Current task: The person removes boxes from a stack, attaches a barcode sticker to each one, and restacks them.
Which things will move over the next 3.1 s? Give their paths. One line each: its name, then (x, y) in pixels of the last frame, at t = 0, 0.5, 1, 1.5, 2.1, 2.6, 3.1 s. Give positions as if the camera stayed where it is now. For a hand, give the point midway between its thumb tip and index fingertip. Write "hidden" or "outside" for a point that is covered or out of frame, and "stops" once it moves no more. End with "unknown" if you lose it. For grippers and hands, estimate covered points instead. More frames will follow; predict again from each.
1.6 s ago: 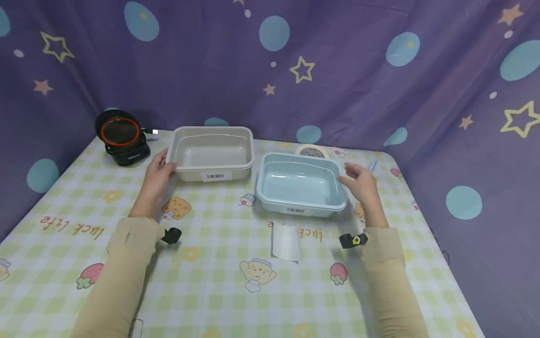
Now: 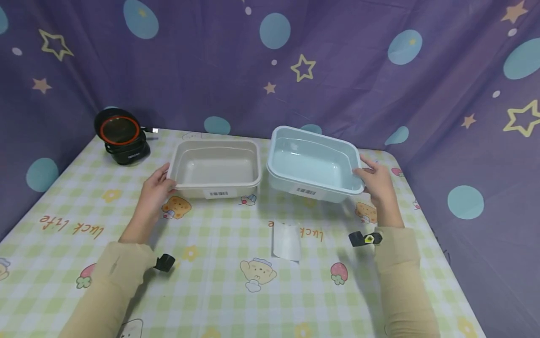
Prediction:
beige plastic box: (216, 168) (234, 176) (259, 196) (268, 201) (271, 206) (271, 206) hidden
light blue plastic box: (315, 164) (299, 152) (280, 154) (273, 161) (273, 169) (272, 173) hidden
left hand: (165, 171) (188, 178) (213, 182) (222, 184) stops
right hand: (351, 161) (338, 145) (320, 144) (312, 148) (310, 156) (308, 161) unknown

